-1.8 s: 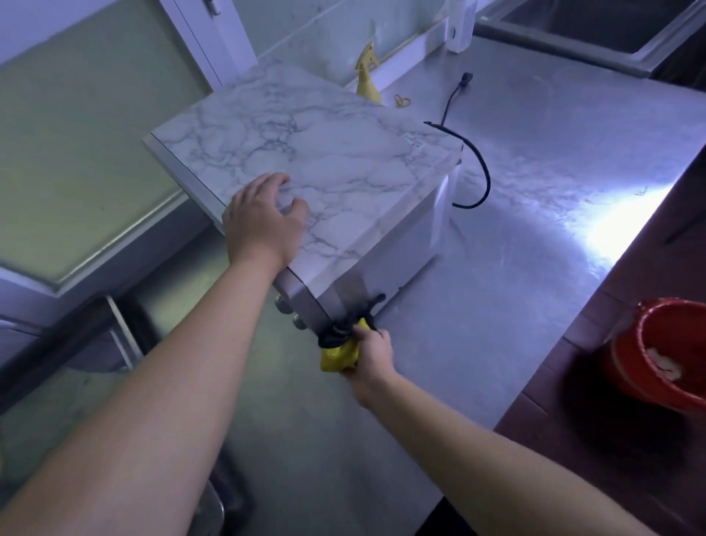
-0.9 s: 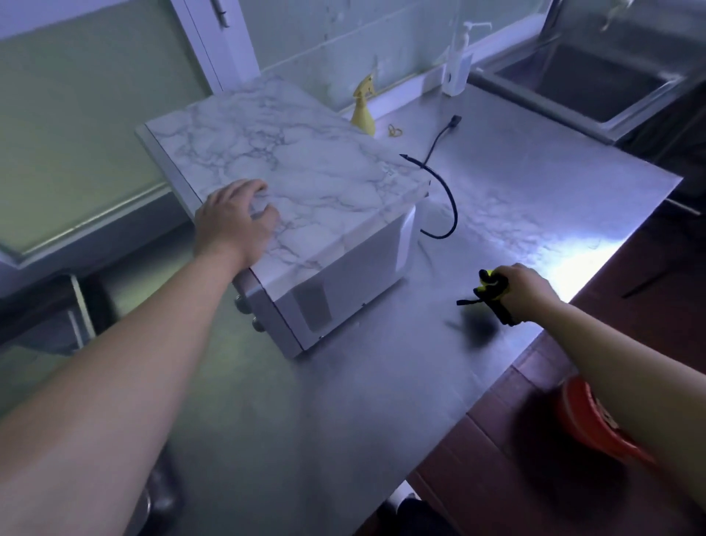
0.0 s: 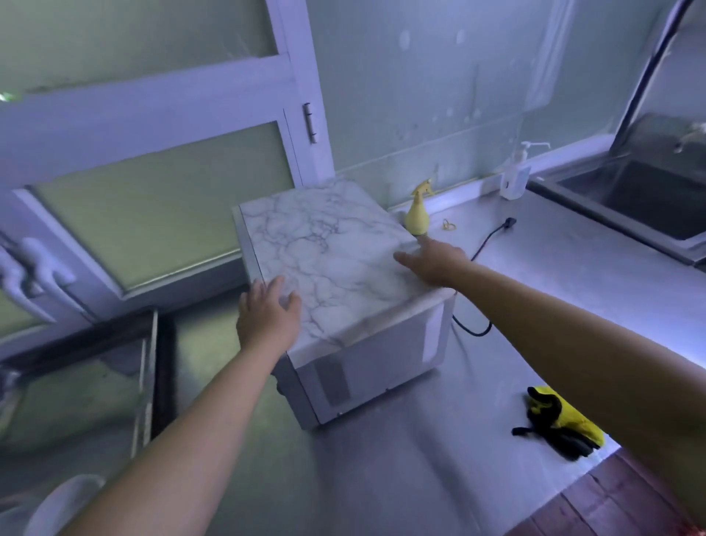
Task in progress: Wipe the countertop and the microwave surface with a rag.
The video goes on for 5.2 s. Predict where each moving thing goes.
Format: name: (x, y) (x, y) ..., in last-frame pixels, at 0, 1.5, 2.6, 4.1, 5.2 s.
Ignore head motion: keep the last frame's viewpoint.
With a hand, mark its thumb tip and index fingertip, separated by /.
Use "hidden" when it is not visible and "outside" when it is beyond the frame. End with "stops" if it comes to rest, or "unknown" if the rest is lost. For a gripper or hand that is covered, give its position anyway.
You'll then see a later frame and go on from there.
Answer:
marble-top microwave: (344, 290) (394, 302) (365, 320) (339, 294) (322, 279)
left hand: (291, 292)/(280, 277) (276, 302)/(276, 287) (334, 328)/(279, 340) (217, 256)/(204, 246) (204, 300)/(201, 290)
right hand: (394, 252)/(416, 241) (418, 316)/(469, 317) (455, 195)/(470, 192) (447, 236)/(458, 235) (384, 236)/(384, 244)

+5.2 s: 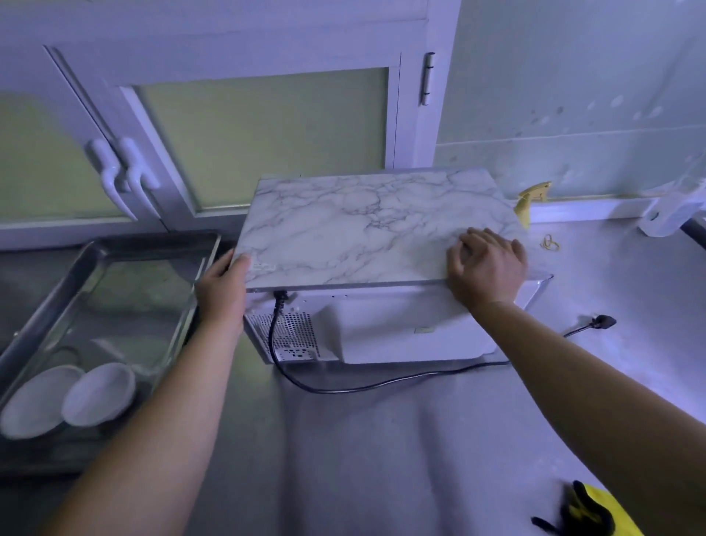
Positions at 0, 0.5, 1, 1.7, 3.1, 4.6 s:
marble-top microwave: (381, 260) (362, 256) stops
black power cord: (403, 379) (403, 379) (442, 460) (319, 403) (166, 416) (302, 304)
left hand: (247, 256)/(246, 245) (374, 422)/(369, 376) (426, 457)/(424, 467) (197, 527)/(188, 520) outside (498, 445)/(504, 459)
right hand: (465, 246)/(462, 255) (507, 389)/(496, 379) (534, 448)/(525, 396) (415, 400)/(413, 412) (195, 502)/(194, 509) (618, 498)/(617, 486)

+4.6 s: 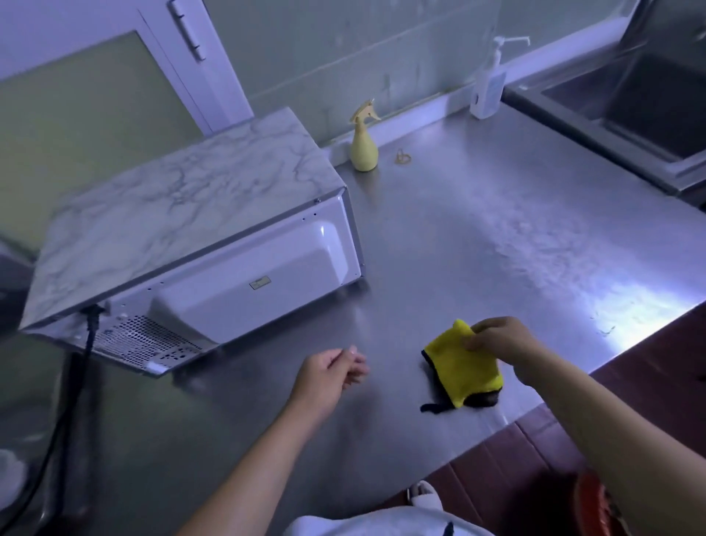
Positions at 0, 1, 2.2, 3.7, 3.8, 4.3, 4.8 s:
yellow and black rag: (463, 367) (394, 291) (342, 293) (360, 253) (352, 271) (373, 281) (379, 214)
marble-top microwave: (204, 243) (204, 243) (201, 247) (195, 235) (195, 235) (196, 231) (202, 238)
left hand: (355, 351)/(363, 360) (277, 194)/(276, 177) (278, 186)/(269, 164) (278, 189)/(269, 167) (278, 188)/(268, 166) (275, 187)/(266, 171) (178, 234)/(173, 219)
right hand: (466, 347)/(466, 338) (398, 270)/(400, 256) (338, 285)/(346, 277) (349, 254)/(359, 243) (351, 263)/(355, 254) (388, 261)/(384, 262) (379, 193)/(370, 186)

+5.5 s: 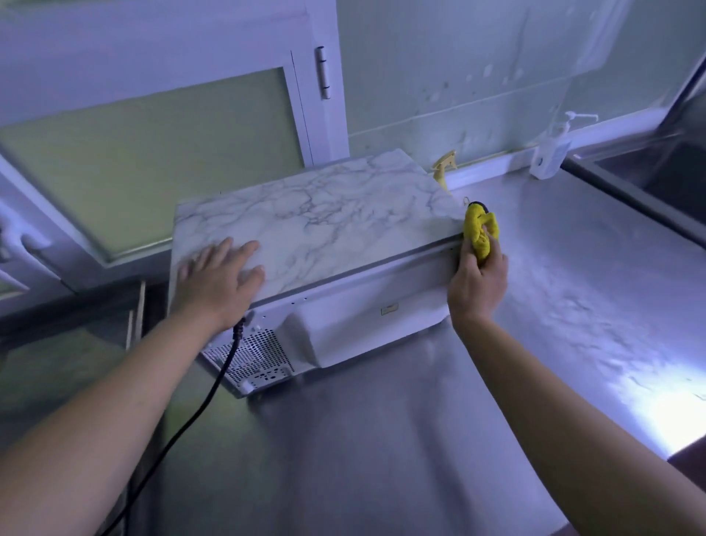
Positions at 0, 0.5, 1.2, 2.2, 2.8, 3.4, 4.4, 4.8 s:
yellow and black rag: (479, 230) (449, 282) (430, 331) (418, 277) (427, 296) (424, 332) (390, 286) (410, 332)
marble-top microwave: (320, 260) (304, 264) (318, 260) (320, 261) (324, 255) (331, 253) (302, 264) (305, 263)
right hand: (469, 242)/(473, 228) (417, 302)/(423, 288) (441, 322)/(436, 318) (388, 305)/(390, 287) (393, 308)/(404, 293) (433, 324)/(442, 327) (362, 310)/(367, 288) (424, 324)/(432, 314)

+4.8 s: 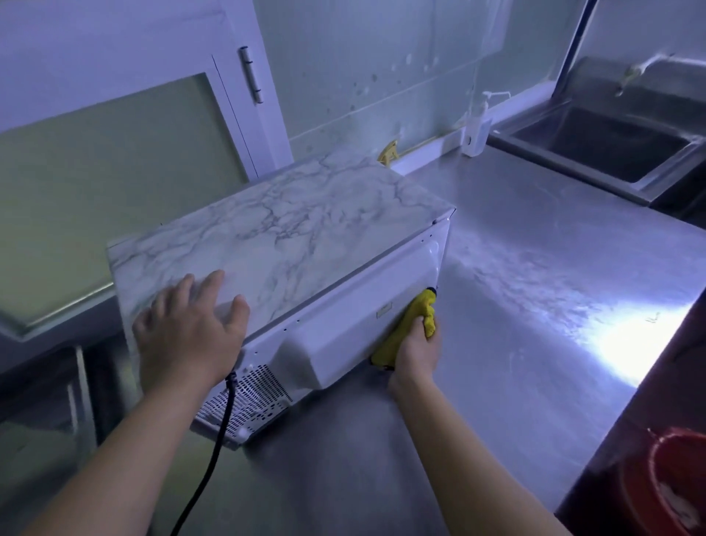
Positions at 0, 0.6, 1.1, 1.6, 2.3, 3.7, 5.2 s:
yellow and black rag: (406, 328) (408, 346) (431, 236) (392, 289) (376, 300) (465, 414) (436, 462)
marble-top microwave: (285, 282) (294, 278) (291, 283) (294, 280) (297, 282) (313, 275) (359, 329)
left hand: (235, 300)/(217, 272) (235, 299)/(216, 275) (236, 298)/(216, 276) (236, 295)/(215, 270) (335, 245)/(323, 218) (321, 244)/(306, 229) (469, 508)/(398, 408)
right hand: (419, 316)/(422, 305) (423, 332)/(420, 334) (422, 268)/(415, 245) (370, 289)/(410, 238) (351, 297)/(373, 260) (473, 412)/(474, 405) (452, 460)/(433, 389)

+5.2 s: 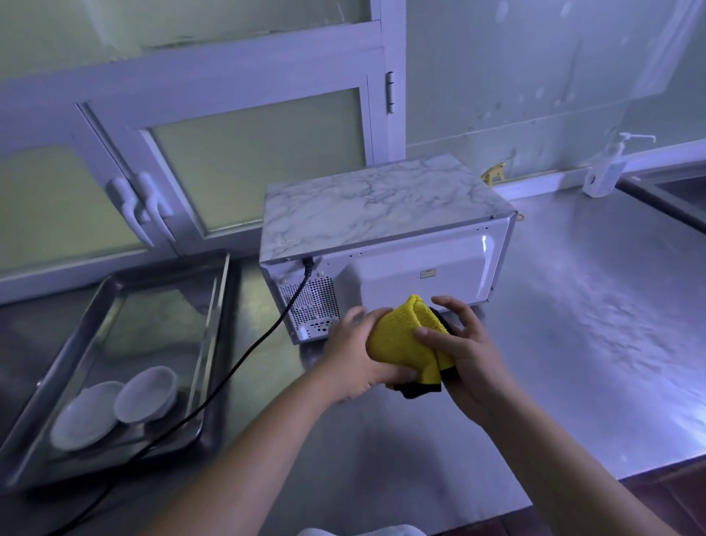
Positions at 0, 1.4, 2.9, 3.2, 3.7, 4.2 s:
yellow and black rag: (410, 345) (464, 222) (336, 313) (355, 368) (448, 318) (318, 336)
marble-top microwave: (386, 238) (352, 231) (350, 235) (355, 234) (360, 225) (369, 224)
left hand: (421, 378)/(401, 312) (341, 223)/(345, 206) stops
right hand: (417, 335)/(427, 303) (446, 239)/(464, 237) (333, 333)/(346, 302) (350, 365)/(362, 358) (441, 321)/(458, 307) (316, 346)/(317, 326)

